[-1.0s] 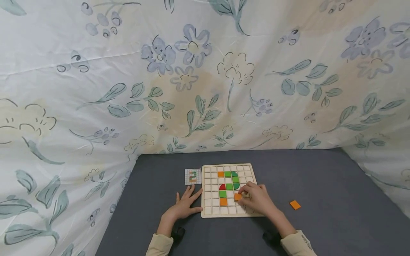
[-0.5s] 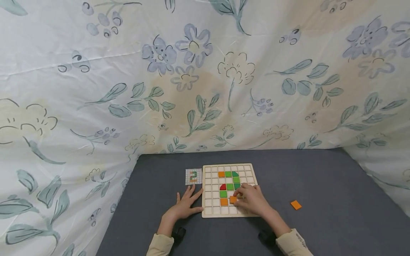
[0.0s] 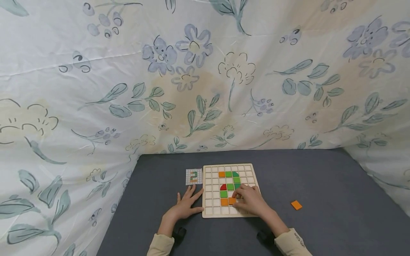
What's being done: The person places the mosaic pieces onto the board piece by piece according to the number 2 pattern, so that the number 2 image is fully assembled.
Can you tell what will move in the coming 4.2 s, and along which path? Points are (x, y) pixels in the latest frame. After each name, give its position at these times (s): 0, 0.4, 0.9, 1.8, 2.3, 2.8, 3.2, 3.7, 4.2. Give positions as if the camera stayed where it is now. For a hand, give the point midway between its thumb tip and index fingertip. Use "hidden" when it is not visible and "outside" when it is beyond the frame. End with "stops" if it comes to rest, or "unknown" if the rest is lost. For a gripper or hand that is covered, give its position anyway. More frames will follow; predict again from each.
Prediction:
right hand: (234, 204) (236, 203) (244, 201) (259, 201) (269, 201) (276, 202) (282, 204) (288, 205) (294, 208)

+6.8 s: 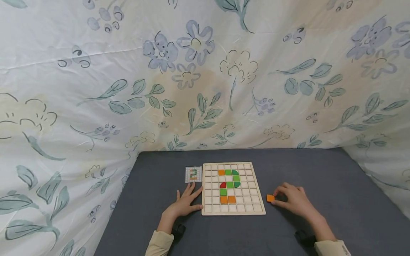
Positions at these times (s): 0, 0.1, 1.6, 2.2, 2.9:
orange square tile: (271, 198) (269, 198) (243, 197) (240, 199) (240, 199)
right hand: (275, 201) (272, 201) (247, 200) (243, 201) (243, 201)

